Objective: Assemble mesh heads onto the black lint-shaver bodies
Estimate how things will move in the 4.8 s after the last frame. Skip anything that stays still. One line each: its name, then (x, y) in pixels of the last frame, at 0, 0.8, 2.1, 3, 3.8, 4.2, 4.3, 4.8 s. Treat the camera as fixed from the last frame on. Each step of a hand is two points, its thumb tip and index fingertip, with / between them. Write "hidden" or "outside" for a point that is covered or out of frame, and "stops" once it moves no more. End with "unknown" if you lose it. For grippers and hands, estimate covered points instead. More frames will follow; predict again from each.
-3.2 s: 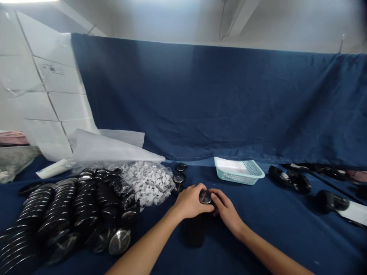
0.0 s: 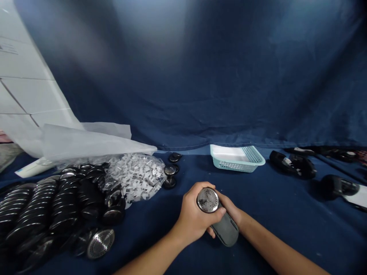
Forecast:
black lint shaver with mesh head: (219, 217) (215, 213) (198, 182) (198, 186) (200, 189) (204, 188) (204, 189) (201, 188)
left hand: (222, 212)/(215, 189) (221, 208)/(211, 184) (201, 193)/(192, 169) (207, 201)/(206, 193) (192, 186)/(191, 180) (204, 199)/(205, 195) (205, 199)/(205, 194) (199, 193)/(198, 185)
right hand: (207, 188)/(204, 220) (207, 187)/(200, 213) (210, 185)/(209, 170) (213, 189)/(209, 178) (215, 189)/(209, 189) (220, 183)/(215, 181) (219, 183)/(214, 181) (217, 182)/(212, 183)

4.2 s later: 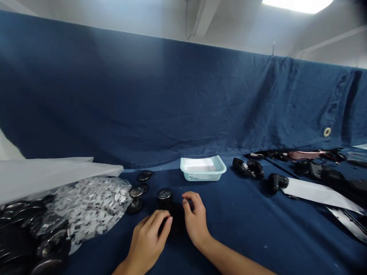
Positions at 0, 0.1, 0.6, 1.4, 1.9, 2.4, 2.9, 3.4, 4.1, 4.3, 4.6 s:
black lint shaver with mesh head: (170, 209) (170, 209) (168, 208) (162, 210) (162, 213) (164, 216) (173, 214) (174, 216) (173, 216) (172, 224) (171, 224)
left hand: (169, 221)/(171, 216) (170, 221)/(172, 215) (164, 215)/(165, 205) (163, 214)/(166, 203) (156, 206)/(152, 195) (161, 207)/(159, 196) (163, 205)/(164, 200) (161, 208)/(165, 200) (160, 208)/(165, 201) (161, 212)/(165, 198) (162, 214)/(165, 199)
right hand: (186, 200)/(182, 198) (185, 200)/(181, 199) (183, 199)/(179, 201) (178, 210)/(173, 209) (175, 211)/(170, 206) (175, 206)/(174, 202) (177, 204)/(173, 195) (178, 205)/(174, 198) (178, 205)/(174, 198) (178, 206)/(177, 190) (179, 207)/(175, 194)

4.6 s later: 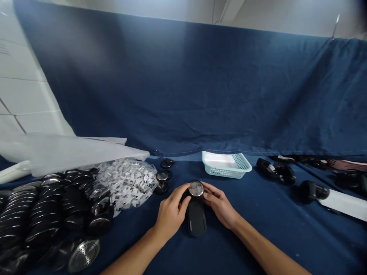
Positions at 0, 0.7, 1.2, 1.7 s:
right hand: (204, 194)/(199, 182) (199, 200)/(196, 185) (200, 199)/(197, 186) (203, 189)/(196, 187)

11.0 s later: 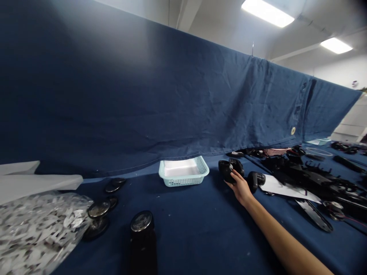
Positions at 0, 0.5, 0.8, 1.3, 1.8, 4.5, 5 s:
black lint shaver with mesh head: (143, 244) (143, 244) (143, 244) (153, 242) (158, 240) hidden hidden
black lint-shaver body: hidden hidden (187, 164) (183, 171) (182, 155) hidden hidden
right hand: (231, 173)/(231, 168) (226, 176)/(231, 170) (231, 173)/(233, 170) (189, 165)/(190, 162) (180, 167)/(184, 157) unknown

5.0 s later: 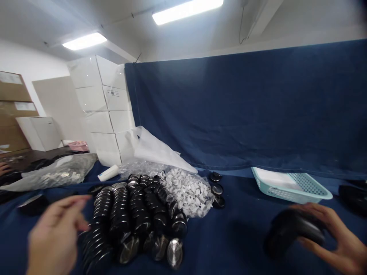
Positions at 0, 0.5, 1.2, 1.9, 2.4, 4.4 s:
black lint-shaver body: hidden (251, 253) (251, 255) outside outside (262, 273)
round metal mesh head: (217, 189) (217, 189) (219, 183) (264, 242) (268, 243) (257, 244)

